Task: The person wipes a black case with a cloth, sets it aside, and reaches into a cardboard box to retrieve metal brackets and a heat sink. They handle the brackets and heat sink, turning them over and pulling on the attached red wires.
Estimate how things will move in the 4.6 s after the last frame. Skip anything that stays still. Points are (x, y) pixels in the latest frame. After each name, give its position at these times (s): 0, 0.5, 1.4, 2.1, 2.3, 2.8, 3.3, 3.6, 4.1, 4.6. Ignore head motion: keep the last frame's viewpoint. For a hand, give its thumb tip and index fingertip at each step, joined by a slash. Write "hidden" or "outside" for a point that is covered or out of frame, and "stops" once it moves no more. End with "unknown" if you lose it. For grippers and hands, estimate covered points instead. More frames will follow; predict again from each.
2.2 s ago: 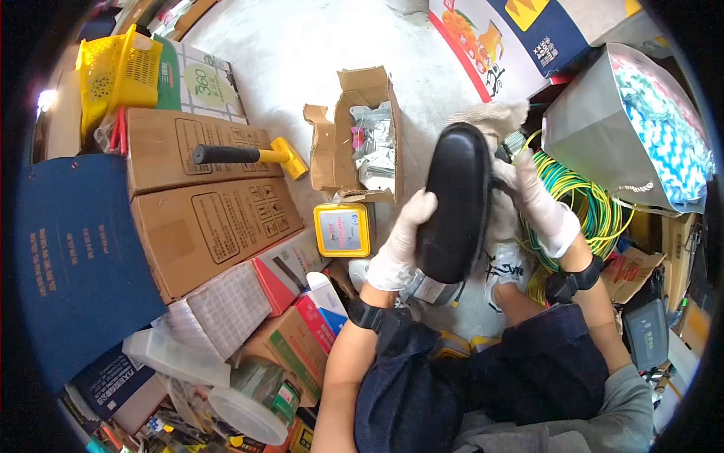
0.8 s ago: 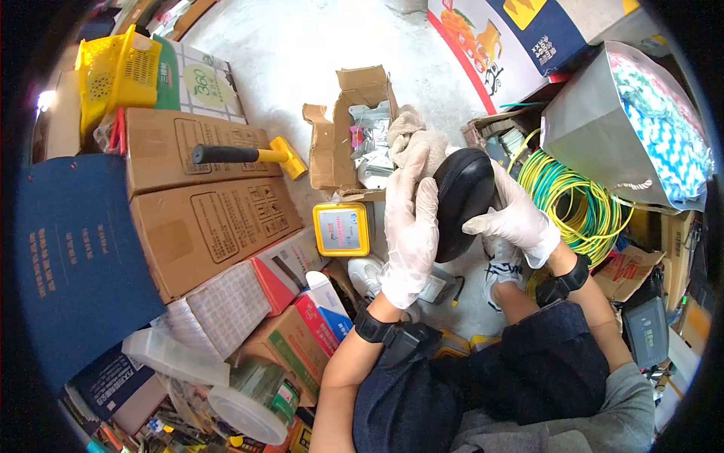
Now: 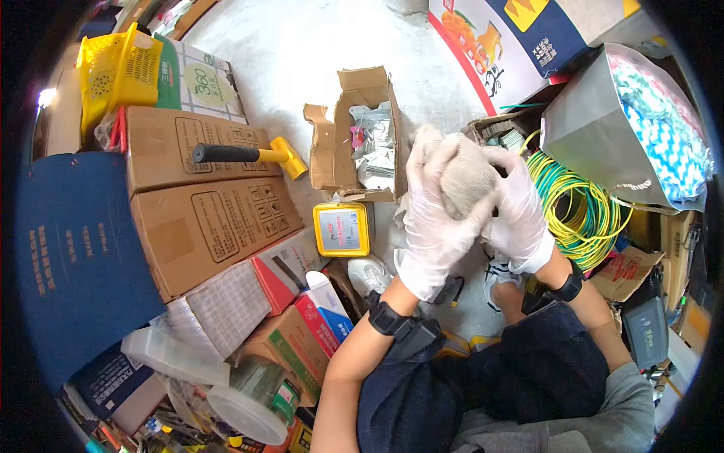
black zippered case: (496, 187) (458, 198) (498, 166) (486, 167) (479, 194) (479, 223) (462, 192) (464, 180) (499, 147) (535, 139)
beige cloth: (458, 172) (423, 182) (450, 200) (424, 179) (412, 192) (425, 204) (409, 180) (425, 173) (464, 206) (491, 185)
left hand: (481, 195)/(451, 143) (407, 162)/(421, 148) (460, 185)/(455, 153) (437, 180)/(437, 151) (420, 181)/(429, 158) (414, 190)/(441, 175) (395, 164)/(404, 144) (442, 178)/(408, 154) (408, 175)/(448, 154) (376, 173)/(434, 153)
right hand: (475, 205)/(473, 160) (470, 218)/(458, 164) (509, 153)/(498, 123) (537, 148)/(520, 112) (513, 200)/(503, 151) (496, 250)/(483, 182) (475, 197)/(461, 177) (480, 172)/(452, 171) (539, 147)/(499, 141) (522, 170)/(529, 126)

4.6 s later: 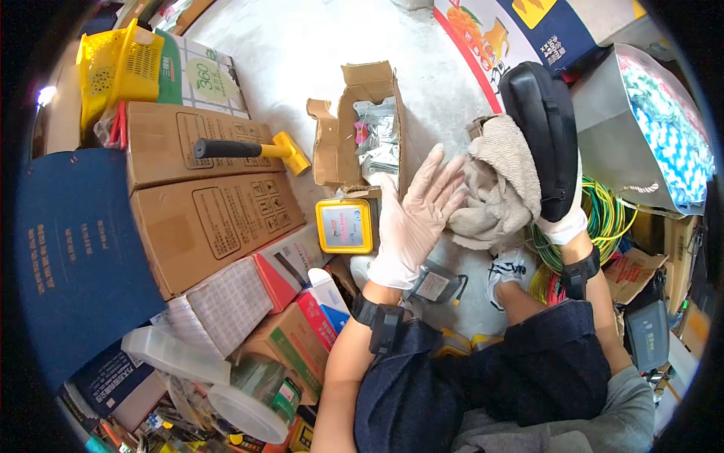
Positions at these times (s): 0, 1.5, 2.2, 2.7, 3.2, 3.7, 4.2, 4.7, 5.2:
black zippered case: (543, 138) (547, 130) (484, 170) (487, 135) (476, 186) (470, 147) (463, 97) (475, 94) (496, 175)
beige cloth: (498, 183) (503, 159) (455, 202) (459, 153) (416, 127) (395, 137) (397, 159) (445, 160) (409, 141)
left hand: (380, 170)/(440, 150) (427, 182)/(447, 187) (455, 184)/(452, 155) (495, 226)/(487, 165) (444, 145)/(425, 120) (416, 133)/(394, 94) (412, 162)/(412, 130) (471, 220)/(443, 156) (453, 191)/(415, 130)
right hand: (529, 169)/(537, 125) (584, 143)/(549, 119) (517, 175)/(485, 168) (482, 205)/(497, 131) (484, 222)/(490, 144) (494, 154)/(467, 139) (477, 86)/(454, 104) (491, 112)/(479, 100) (478, 187)/(460, 118)

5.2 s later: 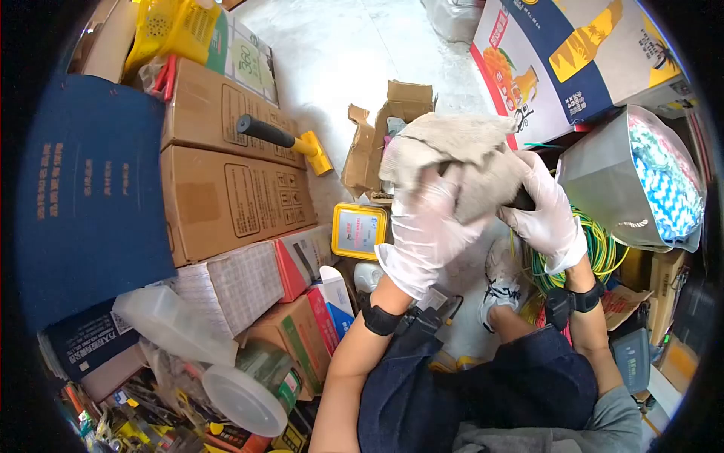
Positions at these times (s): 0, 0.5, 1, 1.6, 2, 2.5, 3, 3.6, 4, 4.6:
black zippered case: (520, 198) (465, 174) (476, 147) (518, 157) (501, 186) (485, 148) (438, 121) (486, 206) (551, 107) (371, 253)
beige cloth: (455, 159) (397, 185) (460, 209) (459, 204) (425, 197) (419, 183) (474, 151) (431, 152) (468, 188) hidden
left hand: (483, 207)/(463, 150) (374, 167)/(397, 142) (490, 218)/(495, 207) (493, 220)/(475, 184) (456, 217)/(438, 160) (404, 172)/(426, 161) (488, 242)/(507, 183) (461, 179)/(425, 124) (484, 236)/(495, 186) (486, 292)/(488, 273)
right hand: (503, 207)/(500, 147) (508, 211)/(491, 153) (509, 179)/(506, 132) (531, 164)/(513, 145) (546, 159)/(530, 130) (525, 169)/(509, 153) (496, 200)/(494, 163) (490, 231)/(480, 180) (569, 152)/(547, 129) (388, 267)/(396, 233)

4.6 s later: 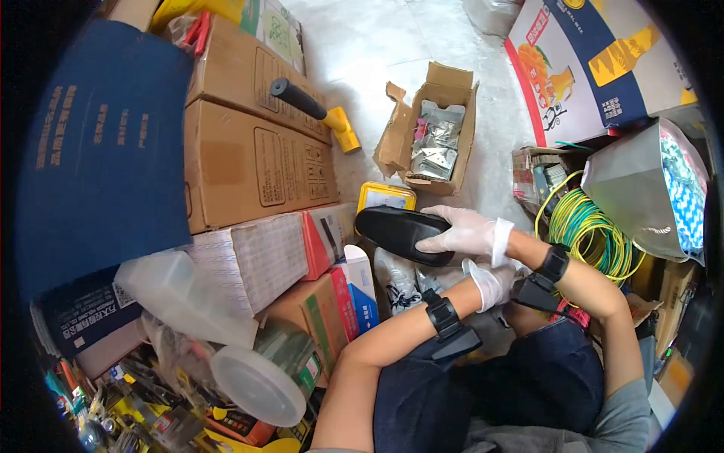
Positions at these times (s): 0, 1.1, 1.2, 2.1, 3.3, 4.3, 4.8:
black zippered case: (404, 234) (419, 204) stops
beige cloth: hidden (516, 279) (517, 278) (529, 307) (525, 292) (525, 285) (525, 281)
small open cardboard box: (436, 131) (444, 130) (448, 132) (481, 190) (481, 190) (476, 208) (477, 206)
clear plastic bag of metal brackets: (438, 147) (438, 147) (438, 147) (476, 205) (481, 195) (478, 208) (483, 210)
left hand: (509, 285)/(512, 267) (512, 293)/(507, 271) (509, 293)/(505, 266) (516, 321)/(523, 309) (515, 316)/(509, 295) (519, 311)/(526, 288) (514, 310)/(508, 292)
right hand: (423, 249)/(428, 216) (467, 195)/(471, 190) (485, 198)/(488, 193) (484, 206)/(475, 195) (491, 176)/(482, 181) (494, 248)/(498, 242) (484, 181)/(475, 170)

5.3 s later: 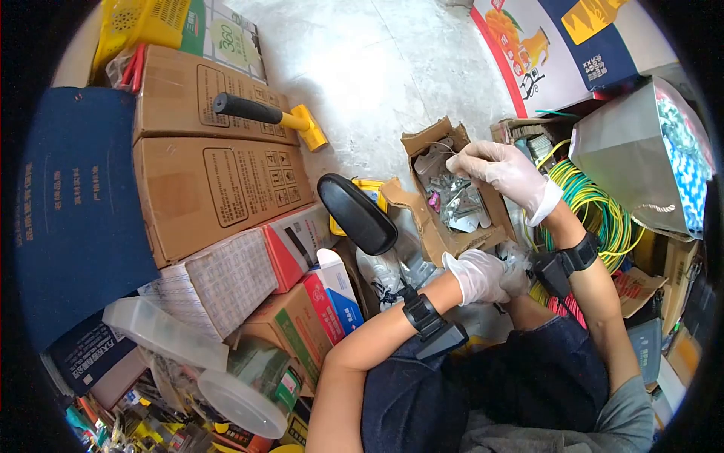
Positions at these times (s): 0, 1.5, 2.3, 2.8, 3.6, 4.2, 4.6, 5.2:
beige cloth: (512, 272) (505, 306) (322, 149) (345, 139) (352, 135) stops
small pink packet: (433, 200) (433, 200) (433, 200) hidden hidden (450, 187) (452, 182) (359, 113)
left hand: (503, 301)/(492, 282) (501, 318)/(514, 283) (352, 155)/(304, 140) (388, 159)/(368, 144) (440, 191)/(440, 194) (434, 181)/(433, 185) (449, 191)/(445, 184) (350, 121)/(354, 122)
right hand: (461, 161)/(456, 169) (450, 224)/(450, 226) (451, 204)/(447, 206) (453, 193)/(460, 217) (468, 180)/(471, 204) (469, 171)/(468, 197) (456, 188)/(451, 188) (456, 181)/(447, 198)

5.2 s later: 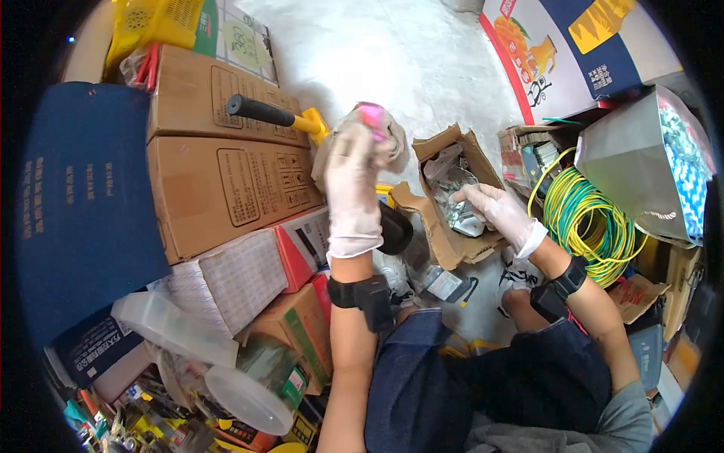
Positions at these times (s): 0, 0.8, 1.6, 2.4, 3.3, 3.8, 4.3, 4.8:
clear plastic bag of metal brackets: (460, 204) (459, 205) (459, 199) (470, 198) (480, 203) (480, 203) (486, 203) (493, 201)
small pink packet: (371, 119) (154, 225) stops
left hand: (363, 127)/(366, 128) (147, 201)/(147, 182) (419, 143)/(419, 137) (445, 194)/(421, 144) (458, 182)/(459, 177) (463, 197)/(462, 197) (459, 195)/(460, 192) (483, 189)/(480, 188)
right hand: (464, 187)/(455, 203) (455, 183)/(445, 204) (470, 193)/(479, 223) (496, 180)/(510, 217) (489, 254)/(501, 253) (532, 164)/(521, 158) (540, 155)/(528, 149) (524, 177)/(516, 167)

